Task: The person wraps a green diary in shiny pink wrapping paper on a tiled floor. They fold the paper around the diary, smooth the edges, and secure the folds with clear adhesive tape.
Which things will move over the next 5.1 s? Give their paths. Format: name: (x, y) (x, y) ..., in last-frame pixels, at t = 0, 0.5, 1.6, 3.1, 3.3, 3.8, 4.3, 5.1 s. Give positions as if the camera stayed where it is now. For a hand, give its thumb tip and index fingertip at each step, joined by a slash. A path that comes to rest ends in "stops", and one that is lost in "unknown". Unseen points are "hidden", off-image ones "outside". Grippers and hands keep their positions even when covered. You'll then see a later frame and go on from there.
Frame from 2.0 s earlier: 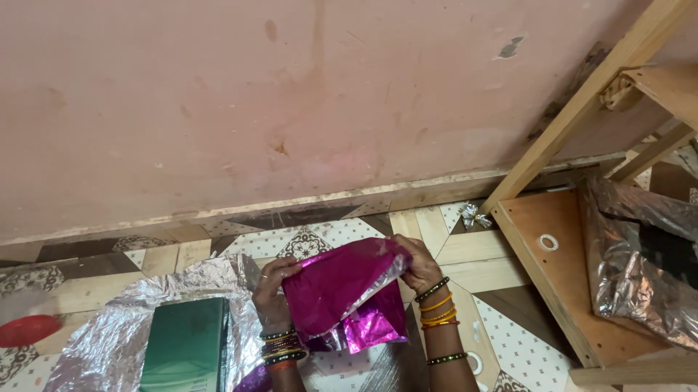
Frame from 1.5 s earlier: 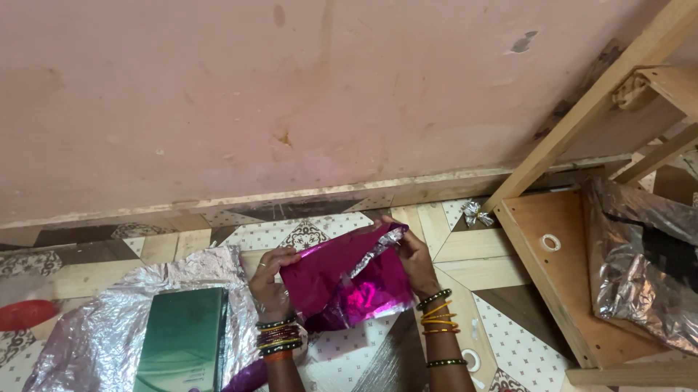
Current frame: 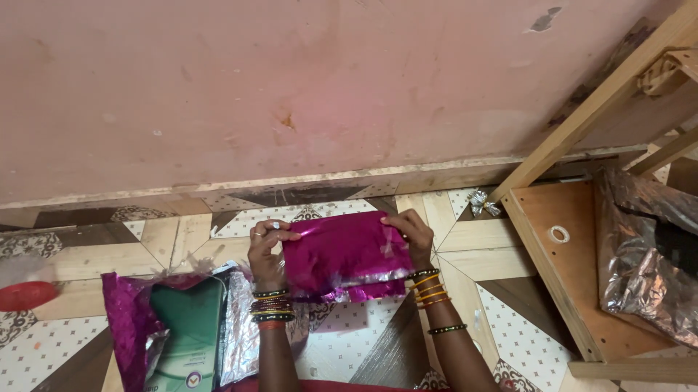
left hand: (304, 244)/(297, 233) (296, 242)/(295, 237) (216, 241)/(218, 221) (353, 250)/(333, 214) (339, 255)/(329, 215) (321, 256)/(332, 210) (327, 267)/(332, 215) (301, 255)/(295, 254)
right hand: (381, 236)/(385, 217) (387, 237)/(381, 231) (387, 233)/(383, 232) (391, 214)/(388, 217) (392, 214)/(387, 220) (394, 226)/(391, 228) (382, 244)/(385, 239) (383, 242)/(383, 228)

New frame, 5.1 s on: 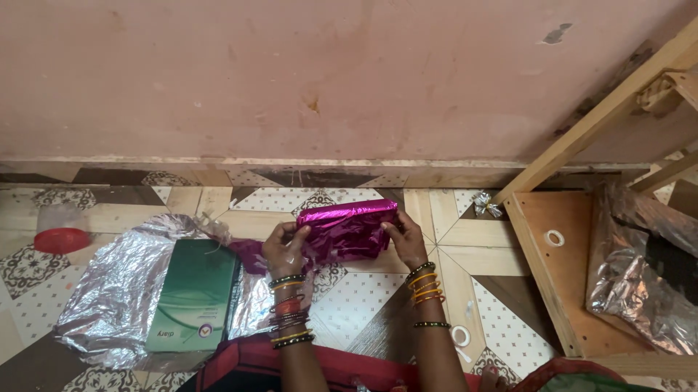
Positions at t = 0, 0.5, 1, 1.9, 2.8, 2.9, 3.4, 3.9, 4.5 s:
diary wrapped in shiny pink paper: (347, 230) (348, 231) (348, 231) (352, 253) (350, 289) stops
left hand: (307, 227)/(302, 226) (307, 236)/(296, 225) (314, 236)/(296, 205) (326, 238)/(320, 239) (341, 255)/(320, 236) (358, 259)/(346, 242) (372, 278)/(360, 251) stops
right hand: (384, 225)/(385, 212) (384, 227)/(385, 218) (382, 225)/(386, 215) (389, 222)/(382, 214) (370, 258)/(369, 249) (371, 258)/(371, 249) (375, 260)/(374, 252) (372, 261)/(371, 256) (398, 227)/(397, 226)

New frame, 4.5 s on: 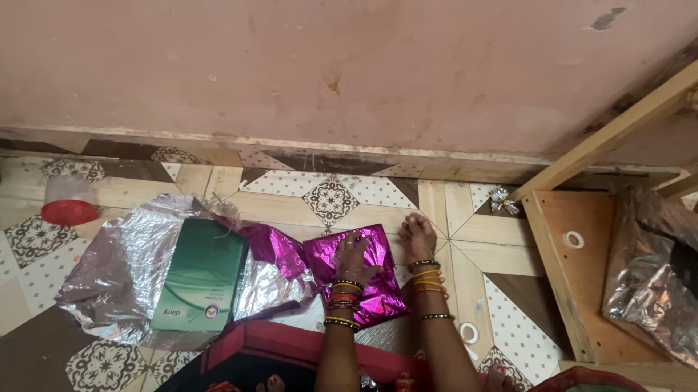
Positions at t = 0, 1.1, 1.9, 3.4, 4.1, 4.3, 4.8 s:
left hand: (379, 271)/(369, 237) (376, 261)/(368, 239) (380, 269)/(369, 240) (383, 250)/(372, 232) (376, 263)/(373, 236) stops
right hand: (409, 218)/(409, 216) (357, 240)/(353, 234) (387, 242)/(390, 235) (394, 250)/(394, 246) (380, 253)/(384, 244) (402, 243)/(400, 239) (394, 250)/(391, 243)

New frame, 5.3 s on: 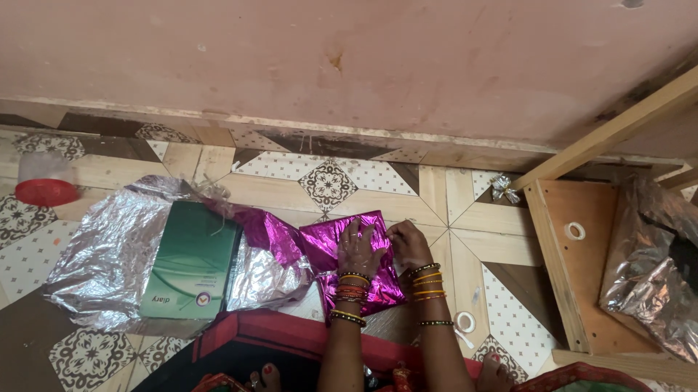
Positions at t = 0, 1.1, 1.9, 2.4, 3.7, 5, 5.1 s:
left hand: (387, 250)/(370, 223) (385, 253)/(371, 223) (385, 252)/(371, 222) (380, 258)/(368, 224) (374, 237)/(373, 220) stops
right hand: (392, 236)/(390, 234) (392, 238)/(390, 238) (404, 203)/(403, 203) (376, 232)/(371, 229) (391, 231)/(395, 222) (377, 233)/(376, 239) (380, 237)/(379, 244)

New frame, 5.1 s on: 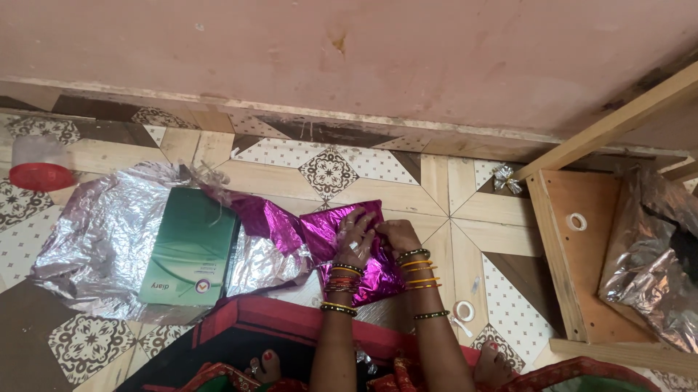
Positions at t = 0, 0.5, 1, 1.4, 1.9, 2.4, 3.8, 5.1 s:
left hand: (372, 232)/(373, 214) (374, 233)/(378, 219) (388, 243)/(368, 221) (394, 243)/(371, 223) (395, 248)/(380, 231) (389, 247)/(379, 248) (373, 251)/(373, 231) (372, 242)/(379, 222)
right hand: (378, 227)/(377, 234) (378, 234)/(385, 247) (381, 208)/(385, 220) (377, 205)/(382, 212) (376, 200)/(380, 209) (378, 197)/(380, 207) (381, 230)/(381, 229) (384, 225)/(391, 227)

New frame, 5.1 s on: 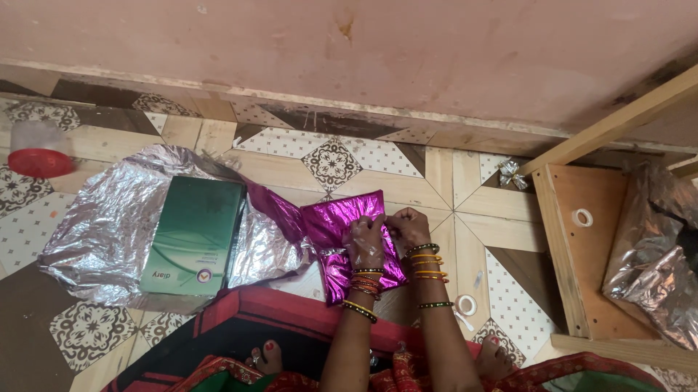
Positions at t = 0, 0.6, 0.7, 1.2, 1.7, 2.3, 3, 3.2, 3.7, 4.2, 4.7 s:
diary wrapped in shiny pink paper: (353, 245) (352, 245) (352, 245) (352, 244) (352, 246) (357, 231) (387, 207) stops
left hand: (374, 234)/(382, 215) (375, 239)/(376, 218) (375, 238)/(375, 218) (374, 236)/(376, 217) (333, 206)/(332, 202) (328, 229)/(319, 230) (336, 232)/(332, 201) (343, 227)/(336, 204) (347, 223)/(347, 211) (349, 222)/(353, 212) (355, 226)/(356, 214)
right hand: (386, 218)/(394, 221) (388, 220)/(392, 220) (388, 220)/(389, 219) (394, 213)/(389, 212) (372, 215)/(372, 209) (384, 226)/(397, 198) (367, 243)/(367, 218) (373, 234)/(370, 220) (384, 221)/(378, 217) (378, 233)/(377, 222) (383, 240)/(382, 223)

